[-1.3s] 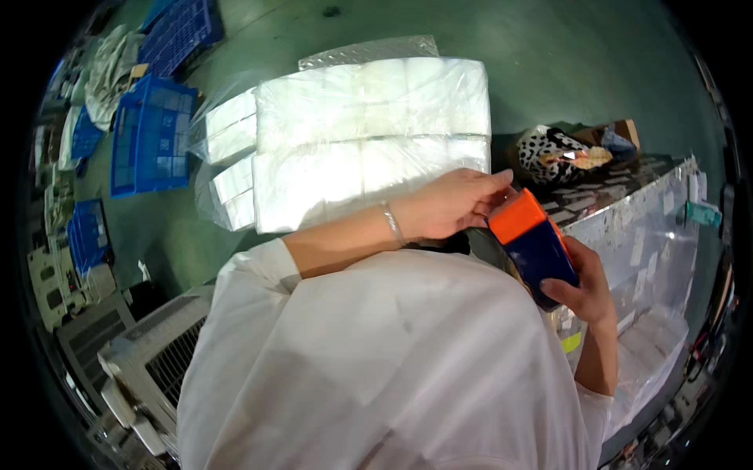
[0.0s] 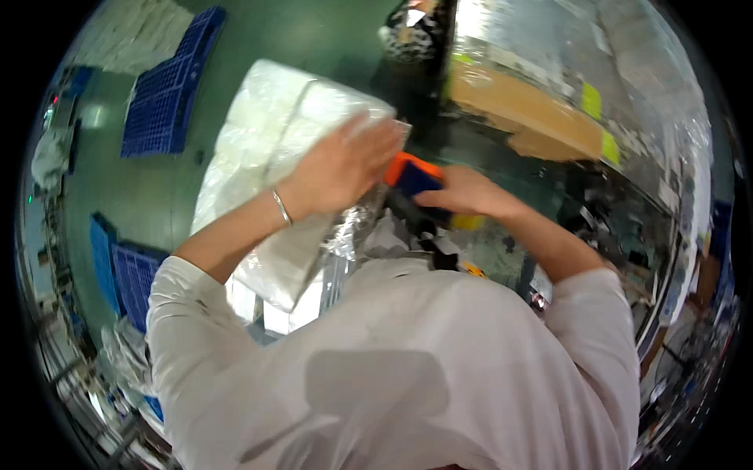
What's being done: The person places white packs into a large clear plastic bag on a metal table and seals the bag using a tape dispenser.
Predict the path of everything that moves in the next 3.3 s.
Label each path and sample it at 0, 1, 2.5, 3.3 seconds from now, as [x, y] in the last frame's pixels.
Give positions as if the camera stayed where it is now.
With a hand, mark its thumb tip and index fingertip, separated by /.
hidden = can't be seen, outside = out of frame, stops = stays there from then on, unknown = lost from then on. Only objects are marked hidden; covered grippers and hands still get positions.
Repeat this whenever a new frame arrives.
orange and blue tape dispenser: [421, 184] [279, 319] [498, 258] [524, 55]
clear plastic bag of white packs: [288, 176] [288, 176] [278, 190] [294, 196]
left hand: [351, 156]/[358, 122] [262, 232]/[270, 227] [334, 268]/[326, 246] [233, 284]/[249, 257]
right hand: [426, 202]/[436, 196] [323, 326]/[328, 292] [482, 250]/[491, 239] [398, 119]/[393, 119]

